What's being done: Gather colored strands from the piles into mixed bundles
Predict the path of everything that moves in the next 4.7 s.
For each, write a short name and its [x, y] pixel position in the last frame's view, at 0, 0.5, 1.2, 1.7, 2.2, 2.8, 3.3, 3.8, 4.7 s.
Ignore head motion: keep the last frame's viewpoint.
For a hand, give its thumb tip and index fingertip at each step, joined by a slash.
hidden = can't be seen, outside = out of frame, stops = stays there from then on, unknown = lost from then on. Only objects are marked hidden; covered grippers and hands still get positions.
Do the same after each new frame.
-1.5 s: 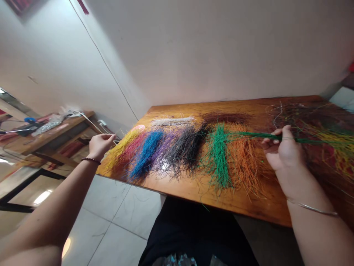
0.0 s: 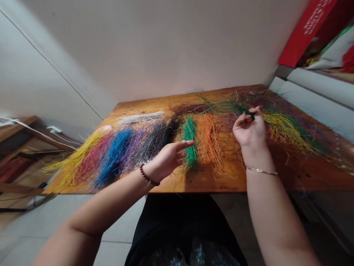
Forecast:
green strand bundle: [243, 110] [241, 110] [232, 113] [229, 115] [215, 123] [224, 119] [217, 125] [207, 131] [213, 130]
left hand: [186, 144]/[193, 143] [205, 144]/[210, 144] [208, 142]/[213, 141] [201, 131]/[205, 127] [189, 126]/[193, 127] [71, 111]/[81, 105] [56, 131]/[64, 130] unknown
right hand: [255, 107]/[254, 113] [256, 106]/[255, 114] [249, 108]/[246, 114] [245, 106]/[242, 115] [226, 109]/[225, 119] [233, 110]/[233, 117] [225, 112]/[226, 120] [216, 114]/[215, 125] [210, 118]/[207, 125]

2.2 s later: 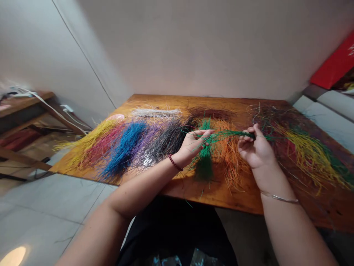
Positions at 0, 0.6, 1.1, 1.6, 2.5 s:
green strand bundle: [239, 134] [250, 132] [241, 137] [230, 141] [240, 142]
left hand: [213, 133]/[216, 133] [106, 94]/[115, 89] [79, 112]/[86, 113] unknown
right hand: [256, 121]/[253, 132] [262, 124]/[261, 131] [253, 124]/[254, 133] [245, 124]/[241, 136] [241, 129]/[233, 135]

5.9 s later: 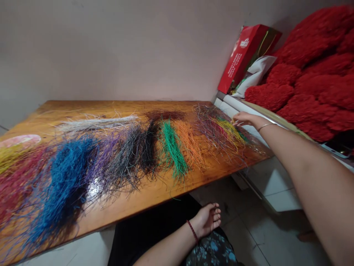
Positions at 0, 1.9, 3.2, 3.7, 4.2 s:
yellow strand bundle: hidden [287, 75] hidden hidden [286, 86]

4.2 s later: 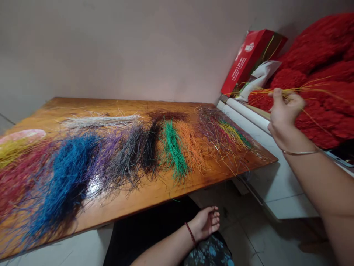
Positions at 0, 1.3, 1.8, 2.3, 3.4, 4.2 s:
yellow strand bundle: [290, 91] [145, 127] outside outside hidden hidden
right hand: [280, 88]/[271, 93] [146, 117]/[150, 124] outside [14, 138]/[9, 137] [225, 168]/[224, 155] [224, 150]/[229, 136]

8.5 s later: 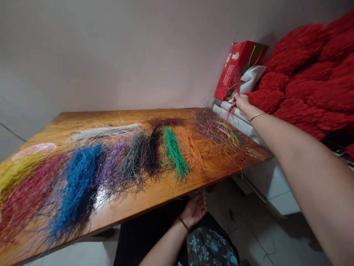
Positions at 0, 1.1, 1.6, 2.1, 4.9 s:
crimson strand bundle: hidden [276, 29] [246, 78] [228, 108] [235, 110]

